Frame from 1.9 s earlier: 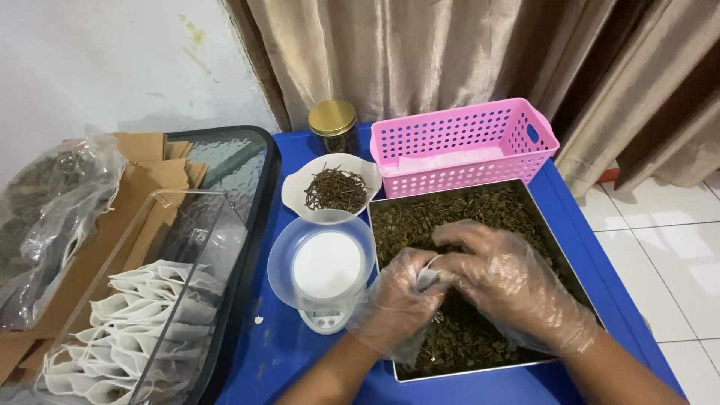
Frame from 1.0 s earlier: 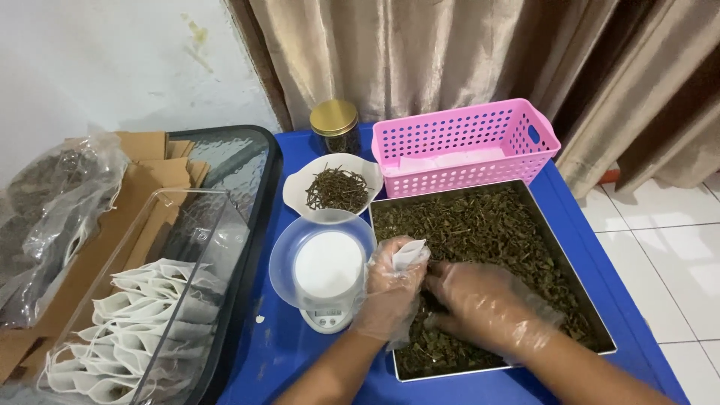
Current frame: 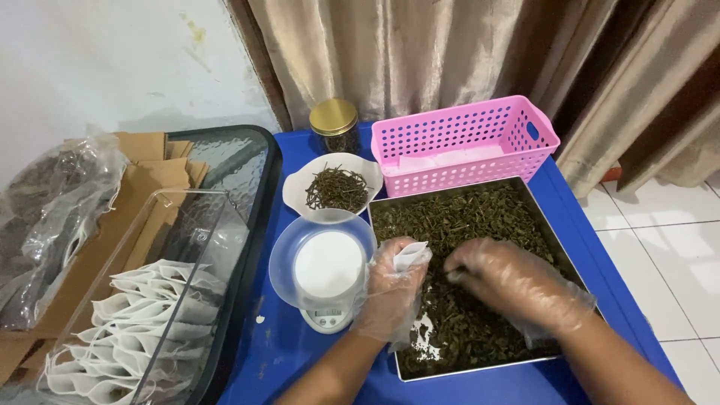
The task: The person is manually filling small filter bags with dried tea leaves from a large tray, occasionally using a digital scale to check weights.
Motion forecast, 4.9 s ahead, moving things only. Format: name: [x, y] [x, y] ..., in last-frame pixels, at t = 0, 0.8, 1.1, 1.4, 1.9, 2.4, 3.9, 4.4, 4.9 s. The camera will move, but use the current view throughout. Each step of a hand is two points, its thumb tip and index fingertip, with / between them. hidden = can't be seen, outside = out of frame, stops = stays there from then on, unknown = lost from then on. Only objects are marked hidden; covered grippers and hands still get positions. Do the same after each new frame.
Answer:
white tea filter bag: [411, 258] [419, 265] [420, 265] [420, 264] [429, 271] [431, 274] [426, 267] stops
left hand: [428, 265]/[418, 241] [435, 262]/[430, 256] [438, 264]/[430, 258] [436, 274]/[431, 258] [433, 266]/[441, 265] [443, 265]/[445, 272] [439, 271]/[436, 260] stops
right hand: [457, 280]/[444, 277] [465, 252]/[457, 244] [465, 246]/[456, 243] [468, 246]/[459, 238] [458, 257]/[455, 254] [451, 263]/[442, 258] [451, 305]/[467, 295] [464, 275]/[451, 281] [466, 247]/[457, 242]

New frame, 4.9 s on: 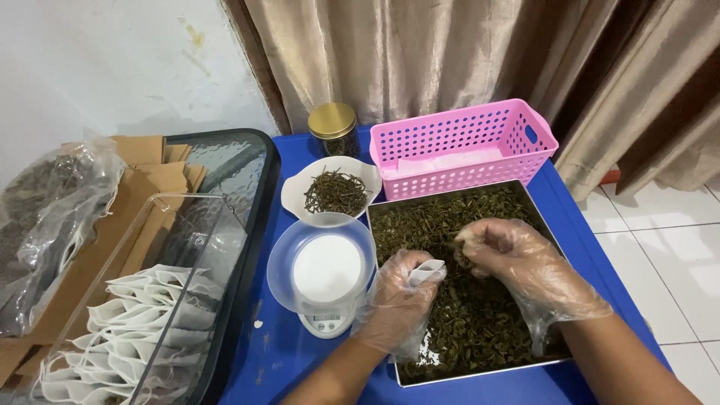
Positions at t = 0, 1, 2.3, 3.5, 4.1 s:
left hand: [442, 273]/[439, 265] [449, 275]/[447, 268] [430, 268]/[426, 254] [424, 266]/[440, 267] [441, 279]/[442, 272]
right hand: [465, 251]/[456, 246] [441, 268]/[436, 262] [424, 307]/[428, 302] [441, 270]/[434, 265] [439, 270]/[439, 273]

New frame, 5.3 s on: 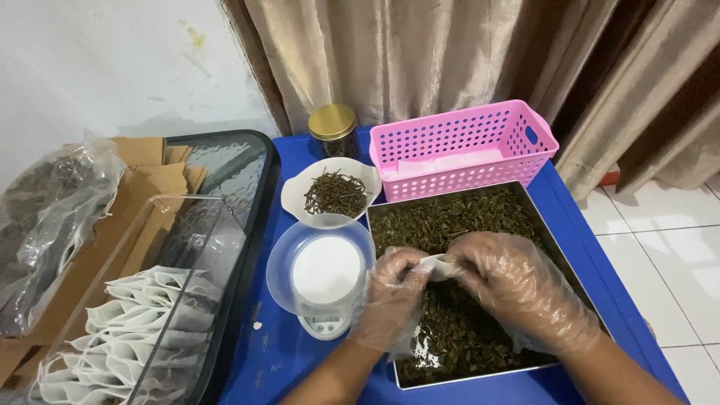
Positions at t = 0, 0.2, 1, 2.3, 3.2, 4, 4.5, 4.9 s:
left hand: [428, 264]/[433, 267] [429, 267]/[431, 266] [433, 273]/[432, 266] [430, 268]/[429, 263] [435, 274]/[432, 272] [434, 276]/[429, 267] [449, 287]/[444, 261] [434, 269]/[437, 261]
right hand: [450, 273]/[451, 265] [453, 266]/[446, 277] [469, 382]/[496, 367] [460, 262]/[458, 255] [452, 274]/[444, 268] [444, 288]/[446, 285] [459, 271]/[460, 268] [464, 274]/[451, 265]

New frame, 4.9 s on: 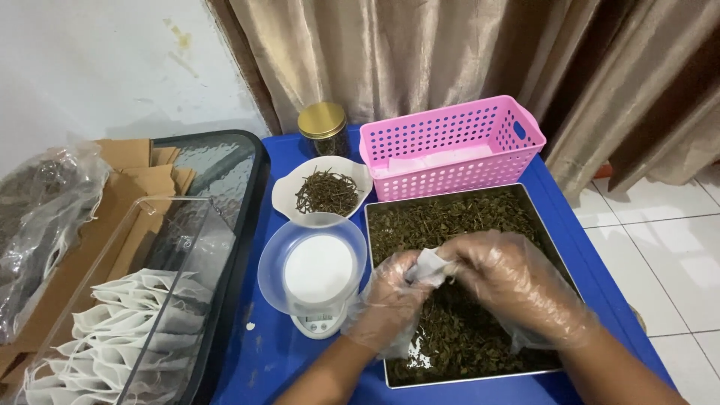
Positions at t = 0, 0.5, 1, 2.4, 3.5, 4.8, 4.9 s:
white tea filter bag: [429, 268] [419, 256] [419, 257] [430, 267] [430, 267] [437, 286] [437, 282]
left hand: [426, 266]/[429, 257] [430, 260]/[423, 243] [421, 256]/[415, 245] [419, 274]/[423, 265] [418, 261]/[415, 266] [427, 291]/[448, 276] [424, 290]/[447, 275]
right hand: [455, 270]/[441, 261] [456, 299]/[438, 297] [456, 266]/[455, 273] [473, 234]/[465, 231] [470, 246]/[464, 243] [453, 257]/[444, 255] [457, 251]/[449, 248]

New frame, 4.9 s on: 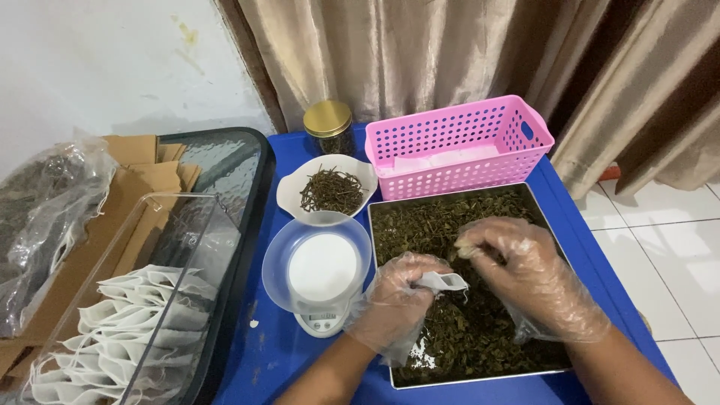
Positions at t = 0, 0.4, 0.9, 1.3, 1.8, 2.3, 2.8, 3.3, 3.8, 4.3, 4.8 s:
white tea filter bag: [442, 282] [434, 270] [432, 268] [432, 270] [432, 263] [430, 261] [442, 270] [436, 272] [435, 275] [436, 265] [426, 255]
left hand: [429, 290]/[452, 275] [423, 282]/[431, 258] [426, 274]/[429, 253] [432, 278]/[438, 255] [425, 262]/[420, 251] [423, 271]/[424, 253] [429, 265]/[428, 258] [429, 269]/[420, 253] [435, 270]/[429, 258] [448, 280]/[441, 252] [439, 259]/[434, 249]
right hand: [464, 251]/[456, 248] [472, 250]/[463, 247] [469, 252]/[462, 253] [458, 255]/[455, 264] [470, 250]/[460, 241] [448, 270]/[438, 249] [457, 262]/[447, 261] [457, 266]/[442, 264] [439, 293]/[436, 293] [454, 270]/[445, 263] [445, 263]/[457, 258]

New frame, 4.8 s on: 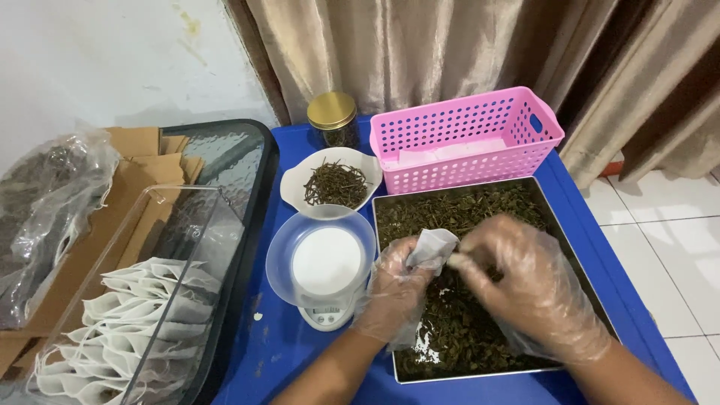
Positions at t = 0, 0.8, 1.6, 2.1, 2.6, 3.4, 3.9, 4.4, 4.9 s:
white tea filter bag: [431, 250] [427, 249] [436, 257] [438, 260] [438, 259] [435, 261] [441, 268] stops
left hand: [444, 254]/[439, 244] [427, 247]/[422, 238] [432, 261]/[432, 246] [431, 260]/[431, 248] [418, 245]/[419, 253] [443, 266]/[443, 250] [430, 258]/[430, 254] [428, 256]/[429, 256] [433, 264]/[430, 254]
right hand: [451, 259]/[463, 253] [452, 276]/[443, 278] [469, 244]/[462, 243] [468, 250]/[457, 242] [461, 252]/[456, 239] [456, 265]/[452, 254] [452, 263]/[440, 256] [451, 268]/[445, 257] [444, 272]/[435, 265]

